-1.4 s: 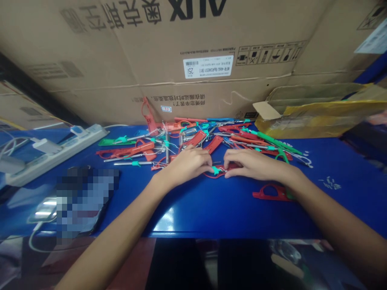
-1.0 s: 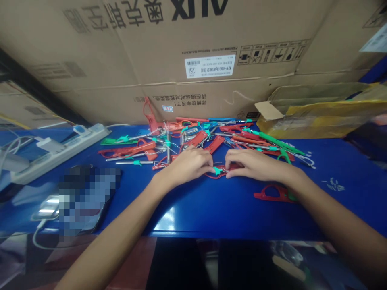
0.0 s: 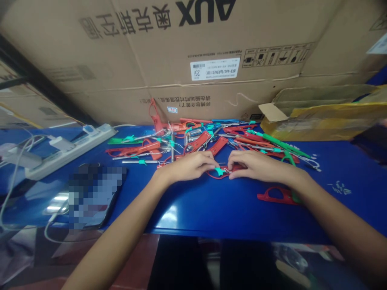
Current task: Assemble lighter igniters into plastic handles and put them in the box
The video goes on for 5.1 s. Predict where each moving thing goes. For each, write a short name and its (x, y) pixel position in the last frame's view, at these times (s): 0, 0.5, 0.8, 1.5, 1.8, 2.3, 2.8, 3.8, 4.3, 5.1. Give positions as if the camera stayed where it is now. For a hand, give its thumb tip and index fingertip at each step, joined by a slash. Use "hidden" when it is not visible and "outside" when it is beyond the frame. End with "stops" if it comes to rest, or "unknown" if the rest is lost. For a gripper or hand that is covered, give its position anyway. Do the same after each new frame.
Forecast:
left hand: (216, 167)/(220, 173) (212, 168)/(218, 170) (211, 168)/(215, 171) (205, 174)/(203, 168) (204, 174)/(203, 170) (204, 172)/(204, 170) (202, 168)/(202, 172) (207, 172)/(205, 170) (202, 174)/(199, 174) (207, 169)/(204, 170)
right hand: (228, 177)/(232, 173) (228, 177)/(232, 173) (223, 179)/(221, 169) (218, 176)/(213, 171) (218, 176)/(213, 172) (218, 175)/(214, 172) (215, 175)/(217, 173) (223, 174)/(224, 169) stops

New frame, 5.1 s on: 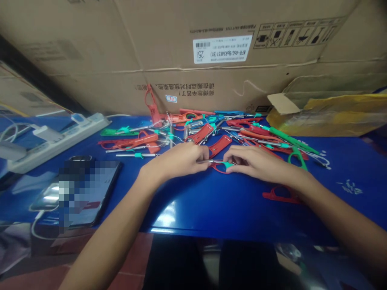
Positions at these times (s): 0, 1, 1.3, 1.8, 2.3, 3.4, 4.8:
left hand: (209, 164)/(205, 165) (207, 165)/(204, 165) (208, 165)/(204, 166) (208, 165)/(204, 165) (214, 172)/(210, 165) (215, 172)/(208, 169) (217, 167)/(210, 167)

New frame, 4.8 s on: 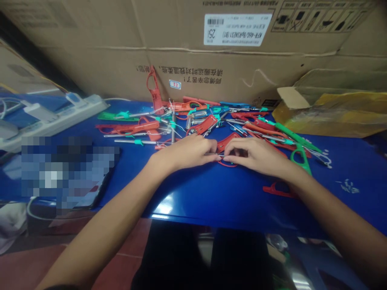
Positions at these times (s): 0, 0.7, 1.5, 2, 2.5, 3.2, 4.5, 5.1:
left hand: (219, 158)/(211, 158) (217, 152)/(214, 151) (217, 152)/(214, 150) (219, 156)/(215, 152) (220, 165)/(215, 154) (220, 166)/(216, 155) stops

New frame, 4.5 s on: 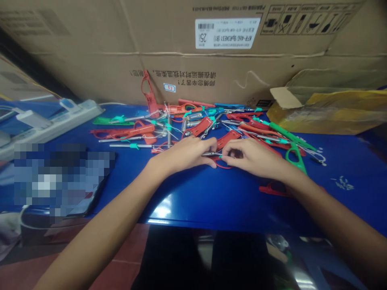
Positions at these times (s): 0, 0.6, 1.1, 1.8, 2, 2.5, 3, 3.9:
metal igniter with teal trigger and wires: (221, 155) (222, 157) (221, 157) (225, 157) (231, 155) (229, 158) (228, 159) (231, 146)
red plastic lighter handle shell: (229, 162) (229, 163) (229, 163) (231, 162) (234, 159) (234, 161) (232, 161) (236, 151)
left hand: (216, 167)/(213, 154) (216, 167)/(214, 154) (216, 166)/(214, 155) (216, 165)/(214, 155) (216, 164)/(213, 154) (216, 157)/(217, 152) (216, 157)/(215, 154) (217, 144)/(222, 140)
right hand: (225, 159)/(225, 162) (226, 158)/(226, 160) (225, 157)/(225, 161) (228, 158)/(227, 159) (232, 158)/(232, 149) (237, 164)/(236, 162) (229, 164)/(230, 160) (231, 153)/(231, 149)

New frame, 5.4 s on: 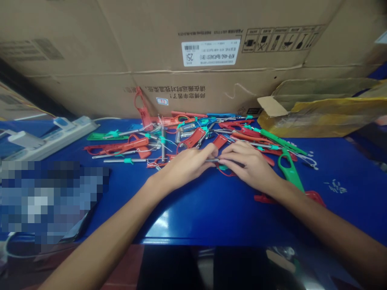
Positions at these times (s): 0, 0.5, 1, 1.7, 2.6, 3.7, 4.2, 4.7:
metal igniter with teal trigger and wires: (221, 165) (224, 165) (224, 163) (219, 162) (222, 158) (220, 153) (219, 160) (218, 153)
red plastic lighter handle shell: (232, 170) (232, 168) (231, 165) (230, 163) (231, 162) (228, 167) stops
left hand: (214, 164)/(216, 158) (215, 162)/(219, 157) (214, 161)/(216, 157) (209, 154)/(212, 152) (209, 153)/(217, 153) (216, 158)/(214, 156) (211, 158)/(213, 156) (209, 154)/(208, 152)
right hand: (222, 162)/(218, 165) (234, 165)/(234, 165) (234, 163)/(230, 163) (229, 162)/(219, 149) (227, 158)/(224, 140) (228, 153)/(237, 146) (228, 156)/(230, 156) (227, 158)/(229, 156)

